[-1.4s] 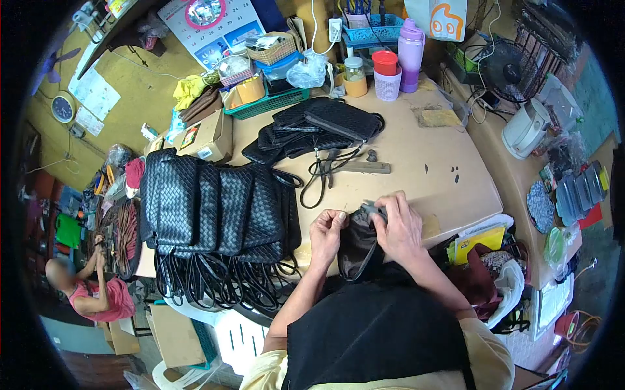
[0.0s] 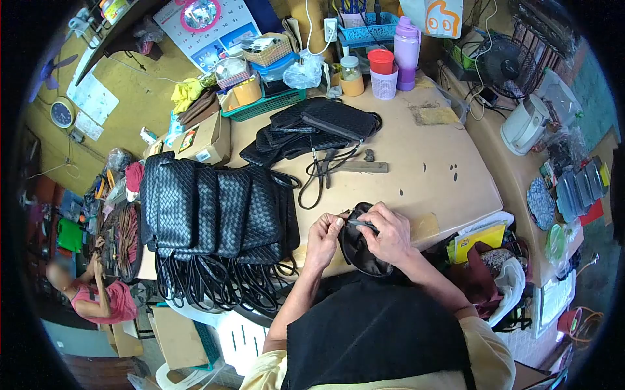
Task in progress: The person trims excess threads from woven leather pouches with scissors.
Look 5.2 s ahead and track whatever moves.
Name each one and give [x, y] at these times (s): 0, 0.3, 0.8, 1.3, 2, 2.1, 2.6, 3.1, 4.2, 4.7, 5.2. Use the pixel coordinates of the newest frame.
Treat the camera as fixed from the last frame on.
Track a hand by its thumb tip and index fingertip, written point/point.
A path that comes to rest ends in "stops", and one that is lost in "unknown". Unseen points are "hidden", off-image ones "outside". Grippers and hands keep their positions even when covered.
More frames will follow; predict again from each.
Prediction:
black woven leather pouch with wrist strap: [363, 246] [372, 239] [365, 248] [357, 256] [361, 252] [362, 254] [356, 245] [343, 253] [344, 254] [349, 253] [350, 243]
small black thread snips: [362, 224] [360, 225] [356, 227] [352, 229] [362, 218] [360, 216] [388, 198] [358, 214] [391, 189] stops
left hand: [339, 218]/[342, 226] [318, 216]/[324, 229] [345, 224]/[331, 207] [332, 229]/[325, 216] [338, 229]/[333, 220] [346, 231]/[334, 219] [329, 222]/[324, 209] [330, 215]/[324, 198] [330, 214]/[331, 207] [335, 233]/[331, 204] [329, 226]/[322, 210]
right hand: [362, 229]/[364, 219] [372, 216]/[379, 194] [358, 221]/[360, 207] [349, 227]/[348, 219] [353, 221]/[358, 217] [353, 221]/[358, 215] [370, 198]/[373, 198] [357, 223]/[354, 208] [351, 230]/[347, 218] [348, 226]/[348, 224] [356, 210]/[359, 213]

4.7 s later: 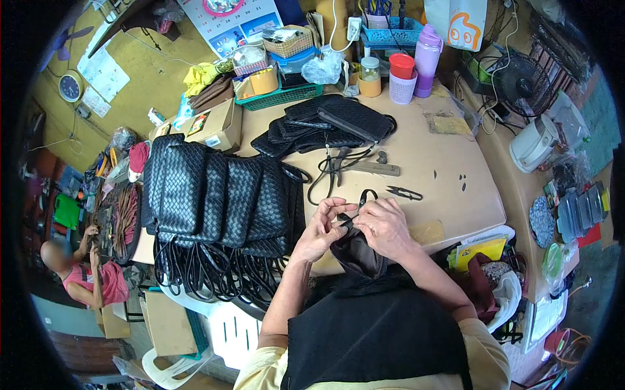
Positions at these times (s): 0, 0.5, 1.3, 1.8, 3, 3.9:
black woven leather pouch with wrist strap: [358, 253] [359, 243] [359, 255] [364, 252] [366, 239] [360, 245]
small black thread snips: [404, 193] [404, 193] [404, 193] [404, 193] [402, 187] [356, 229]
left hand: [346, 231]/[345, 202] [339, 224]/[333, 207] [347, 225]/[338, 209] [349, 223]/[336, 206] [344, 223]/[342, 219] [340, 219]/[336, 223]
right hand: [360, 226]/[360, 224] [368, 210]/[371, 213] [360, 221]/[364, 218] [364, 224]/[367, 221] [403, 193]/[407, 187] [352, 234]/[363, 227]

